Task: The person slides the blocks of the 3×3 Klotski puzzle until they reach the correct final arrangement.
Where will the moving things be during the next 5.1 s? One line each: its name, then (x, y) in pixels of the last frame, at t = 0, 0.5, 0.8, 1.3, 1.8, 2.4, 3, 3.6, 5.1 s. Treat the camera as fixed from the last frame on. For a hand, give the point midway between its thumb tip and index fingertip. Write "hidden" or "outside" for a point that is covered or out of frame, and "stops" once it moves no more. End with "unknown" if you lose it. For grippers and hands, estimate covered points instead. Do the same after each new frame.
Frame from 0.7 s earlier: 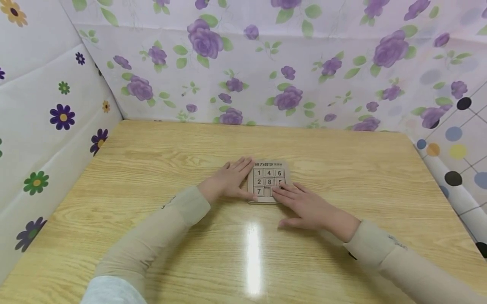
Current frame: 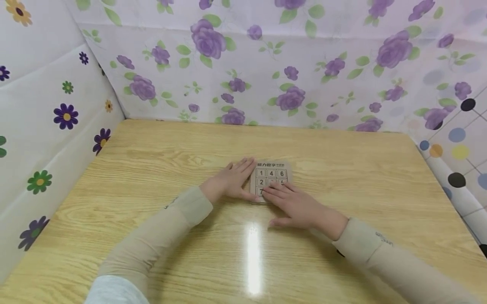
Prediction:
wooden tile number 1: (261, 173) (261, 173) (261, 173) (261, 173) (261, 173) (261, 174) (261, 183) stops
wooden tile number 2: (261, 182) (261, 182) (261, 182) (261, 183) (261, 192) stops
wooden tile number 4: (272, 173) (272, 173) (272, 173) (272, 173) (272, 173) (272, 173) (272, 173) (266, 174) (261, 175)
wooden tile number 7: (262, 192) (272, 192) stops
right hand: (263, 206) (272, 206) (272, 204) (260, 198) (262, 206) (259, 189) (262, 195) (262, 186) (280, 191)

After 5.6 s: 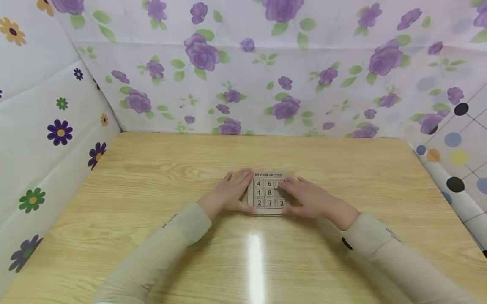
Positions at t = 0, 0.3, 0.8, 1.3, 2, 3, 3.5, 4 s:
wooden tile number 2: (259, 203) (259, 203) (259, 203) (259, 203) (259, 203) (261, 204) (270, 202) (270, 202)
wooden tile number 3: (282, 203) (282, 203) (281, 203) (280, 194) (280, 193) (280, 193) (280, 193) hidden
right hand: (277, 195) (278, 201) (279, 214) (277, 206) unknown

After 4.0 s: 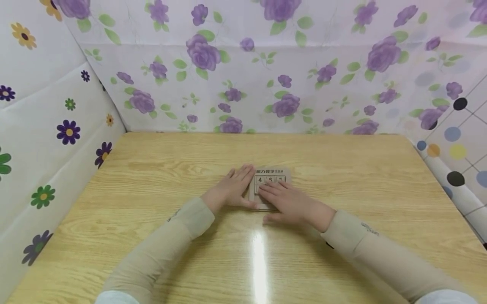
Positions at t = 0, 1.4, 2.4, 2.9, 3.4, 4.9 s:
wooden tile number 5: (281, 180) (281, 180) hidden hidden (274, 179) (270, 179)
wooden tile number 6: (270, 180) (270, 180) (261, 180) stops
right hand: (258, 204) (258, 196) (258, 189) (271, 190) (272, 191) (277, 198)

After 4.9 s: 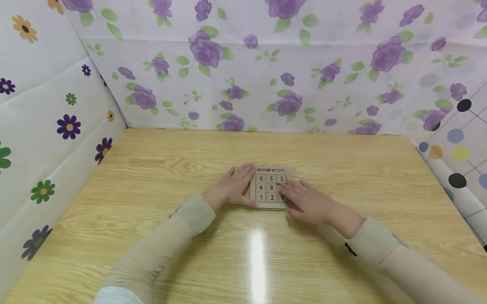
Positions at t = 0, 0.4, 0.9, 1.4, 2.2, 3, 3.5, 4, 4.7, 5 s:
wooden tile number 1: (261, 197) (261, 197) (261, 197) (261, 197) (261, 197) (261, 197) (265, 197) (272, 197) stops
wooden tile number 7: (283, 198) (283, 197) (282, 188) (282, 187) (282, 187) (282, 187) (282, 187) (282, 187) hidden hidden
right hand: (279, 197) (280, 208) (278, 199) (269, 209) (270, 207) (266, 209) (262, 209) (266, 204) (258, 208) (259, 204)

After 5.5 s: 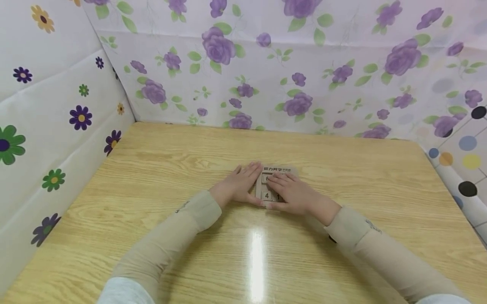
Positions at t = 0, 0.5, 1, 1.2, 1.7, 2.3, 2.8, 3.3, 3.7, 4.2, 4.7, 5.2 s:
wooden tile number 3: (288, 178) (288, 178) hidden hidden hidden (288, 178) (279, 178) stops
wooden tile number 5: (278, 178) (278, 178) (277, 178) (271, 178) stops
right hand: (264, 192) (265, 198) (270, 190) (265, 190) (268, 189) (277, 190) (272, 189) (283, 197) (282, 190) (283, 200) (286, 203) (276, 206)

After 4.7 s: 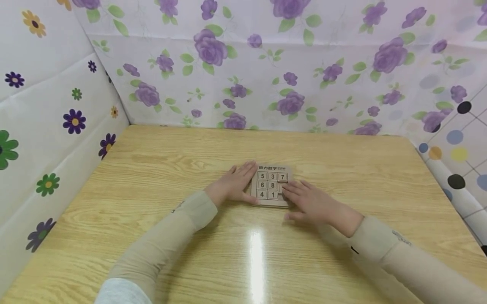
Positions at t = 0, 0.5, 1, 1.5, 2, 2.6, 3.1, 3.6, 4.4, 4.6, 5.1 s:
wooden tile number 1: (273, 195) (275, 195) (283, 195) hidden hidden hidden hidden hidden hidden hidden hidden
wooden tile number 4: (262, 194) (262, 194) (262, 194) (262, 195) (272, 195) hidden hidden hidden hidden (272, 195) (272, 195)
right hand: (280, 201) (271, 204) (278, 206) (264, 205) (267, 206) (261, 197) (258, 204) (259, 195) unknown

